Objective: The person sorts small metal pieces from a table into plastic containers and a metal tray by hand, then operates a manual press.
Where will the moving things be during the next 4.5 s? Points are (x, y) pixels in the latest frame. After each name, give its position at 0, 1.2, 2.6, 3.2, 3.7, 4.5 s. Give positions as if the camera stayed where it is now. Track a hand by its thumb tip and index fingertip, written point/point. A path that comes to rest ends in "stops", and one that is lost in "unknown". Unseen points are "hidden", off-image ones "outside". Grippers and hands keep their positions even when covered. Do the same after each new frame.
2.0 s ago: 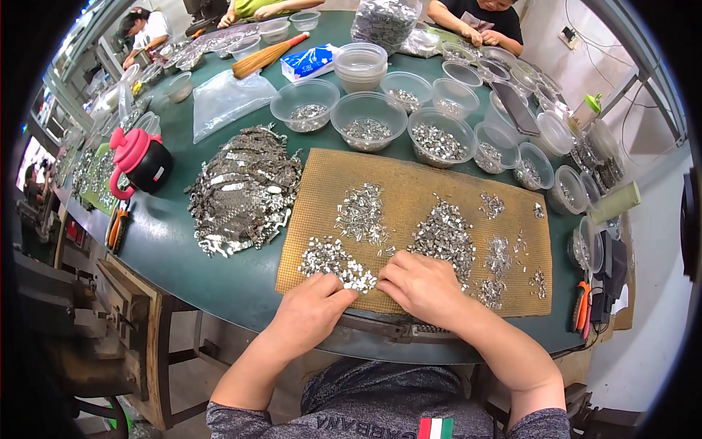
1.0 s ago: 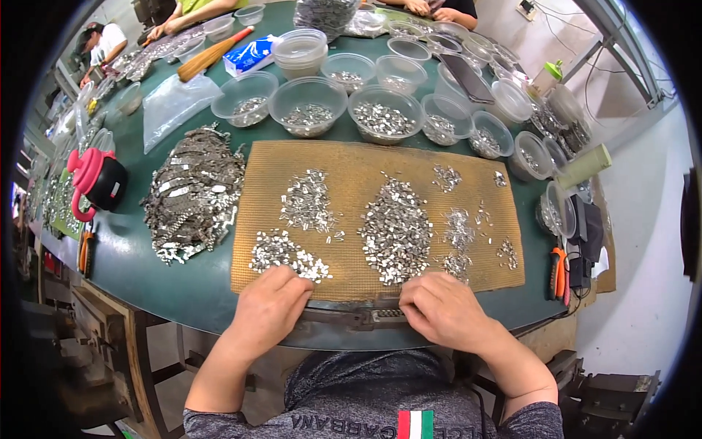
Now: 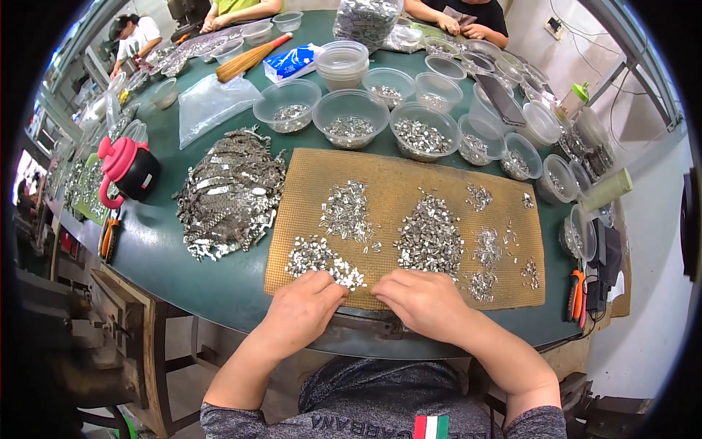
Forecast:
left hand: (339, 301)/(340, 295) (355, 305)/(352, 300) (343, 306)/(343, 298) stops
right hand: (381, 300)/(377, 292) (426, 330)/(429, 325) (382, 296)/(382, 288) (366, 290)/(369, 285) (365, 286)/(369, 282) (420, 327)/(423, 322)

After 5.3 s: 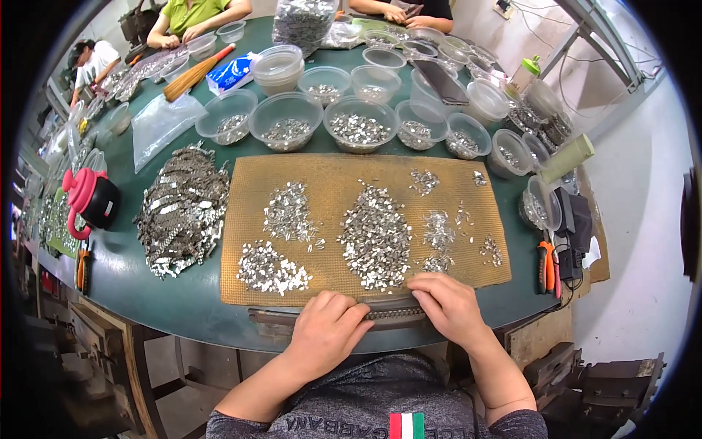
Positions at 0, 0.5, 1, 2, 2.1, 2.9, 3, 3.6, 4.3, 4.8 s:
left hand: (368, 326)/(366, 312) (364, 307)/(363, 293) (386, 298)/(388, 290) (387, 298)/(389, 292) (387, 298)/(388, 292) (377, 300)/(380, 292) (378, 302)/(381, 293) (390, 304)/(390, 297) (403, 307)/(408, 298) (396, 298)/(402, 290)
right hand: (413, 295)/(411, 287) (424, 297)/(412, 287) (417, 278)/(419, 272) (413, 294)/(414, 287) (411, 293)/(413, 286) (414, 296)/(412, 287) (410, 291)/(408, 281) (414, 288)/(412, 278) (416, 285)/(416, 279) (418, 308)/(421, 300)

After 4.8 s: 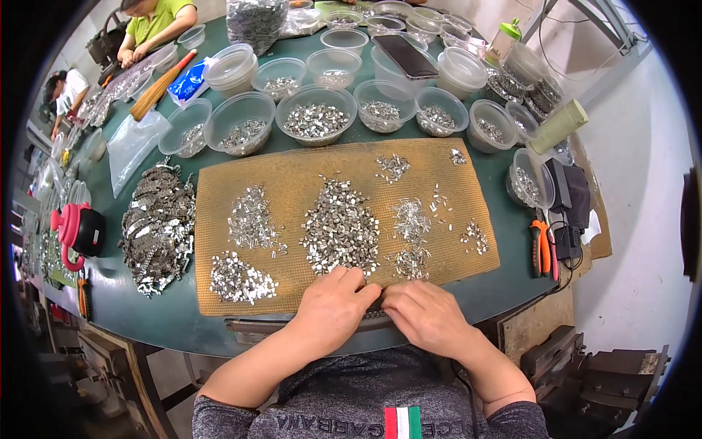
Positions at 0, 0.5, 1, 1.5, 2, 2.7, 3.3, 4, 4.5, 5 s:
left hand: (365, 300)/(370, 291) (360, 299)/(358, 292) (364, 297)/(359, 293) (349, 304)/(344, 299) (365, 320)/(364, 313) (345, 299)/(345, 294) (347, 301)/(346, 294) (337, 298)/(329, 292) (351, 317)/(349, 311) (344, 313)/(344, 305)
right hand: (388, 311)/(389, 303) (388, 302)/(390, 294) (384, 292)/(389, 287) (377, 317)/(375, 309) (373, 288)/(377, 283) (378, 293)/(379, 286) (378, 295)/(376, 285) (381, 289)/(377, 281) (375, 295)/(377, 290) (378, 294)/(383, 288)

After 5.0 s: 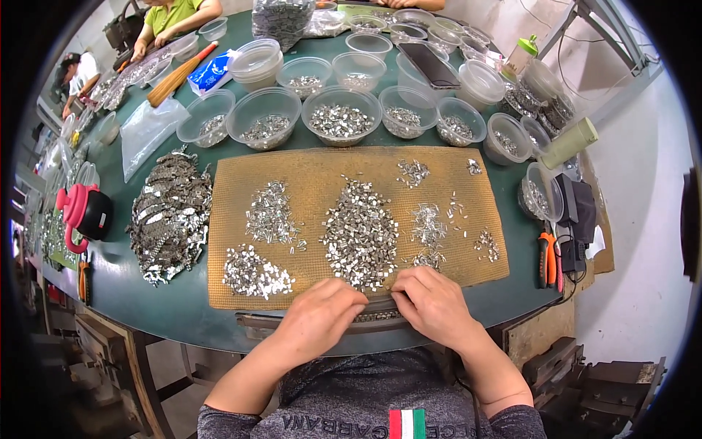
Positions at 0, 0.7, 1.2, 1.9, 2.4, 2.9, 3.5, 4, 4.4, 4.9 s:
left hand: (361, 312)/(362, 304) (360, 297)/(359, 290) (348, 295)/(344, 288) (340, 310)/(337, 302) (346, 317)/(343, 310) (353, 322)/(356, 314) (351, 296)/(347, 290) (341, 293)/(334, 288) (334, 314)/(330, 308) (345, 325)/(344, 317)
right hand: (395, 295)/(400, 289) (371, 323)/(373, 313) (389, 292)/(393, 285) (367, 324)/(367, 316) (384, 291)/(388, 282) (386, 287)/(388, 281) (383, 288)/(388, 283) (370, 316)/(367, 307) (363, 326)/(358, 314) (361, 323)/(358, 312)

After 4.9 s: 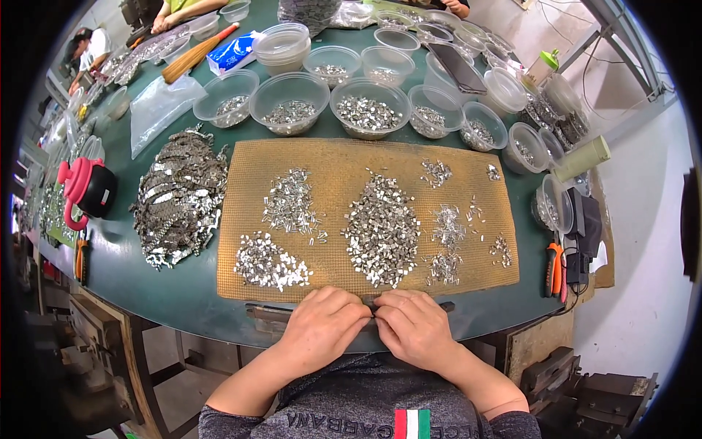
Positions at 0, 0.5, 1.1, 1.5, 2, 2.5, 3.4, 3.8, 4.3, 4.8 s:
long dark metal tray bar: (272, 315) (272, 315) (272, 315) (272, 315) (272, 315) (272, 315) (306, 336) (429, 350) (416, 323) (402, 340)
silver link watch band: (372, 314) (373, 314) (374, 314) (384, 314) (397, 313) (399, 314) (410, 314) (410, 314) (408, 312) (395, 335)
grooved metal assembly jig: (371, 325) (371, 325) (371, 325) (371, 325) (371, 325) (371, 325) (371, 325) (371, 325) (411, 319) (401, 322)
left hand: (363, 321)/(363, 313) (362, 314)/(362, 307) (360, 312)/(366, 308) (360, 313)/(366, 306) (366, 317)/(367, 307) (356, 322)/(356, 308) (284, 357)/(269, 344) (417, 358)/(434, 339) (366, 327)/(370, 299) (350, 343)/(352, 326)
right hand: (379, 321)/(379, 309) (387, 323)/(385, 310) (392, 325)/(386, 313) (406, 314)/(406, 304) (432, 304)/(436, 298) (437, 313)/(441, 303) (458, 313)/(461, 302) (454, 314)/(457, 299) (448, 328)/(454, 317) (431, 350)/(440, 314)

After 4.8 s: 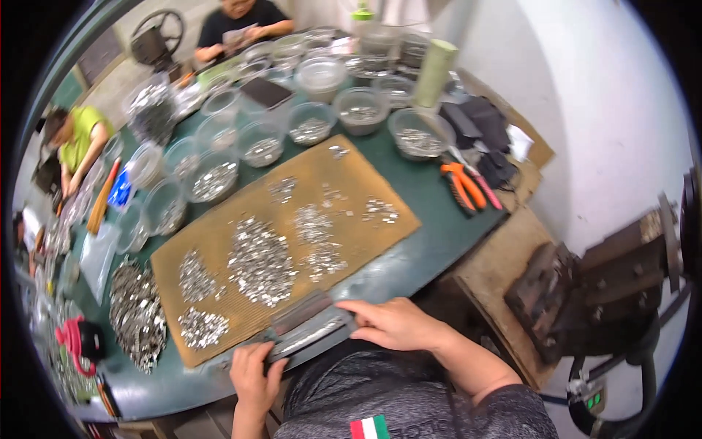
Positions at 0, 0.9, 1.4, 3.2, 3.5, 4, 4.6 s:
left hand: (286, 361)/(270, 346) (288, 360)/(272, 348) (290, 349)/(276, 334) (225, 325)/(218, 316) (218, 296)/(216, 288) (217, 292)/(213, 287) (227, 320)/(223, 313)
right hand: (353, 336)/(337, 301) (352, 337)/(334, 304) (362, 327)/(341, 286) (305, 188)/(305, 186) (311, 199)/(306, 197) (337, 292)/(333, 286) (343, 313)/(336, 309)

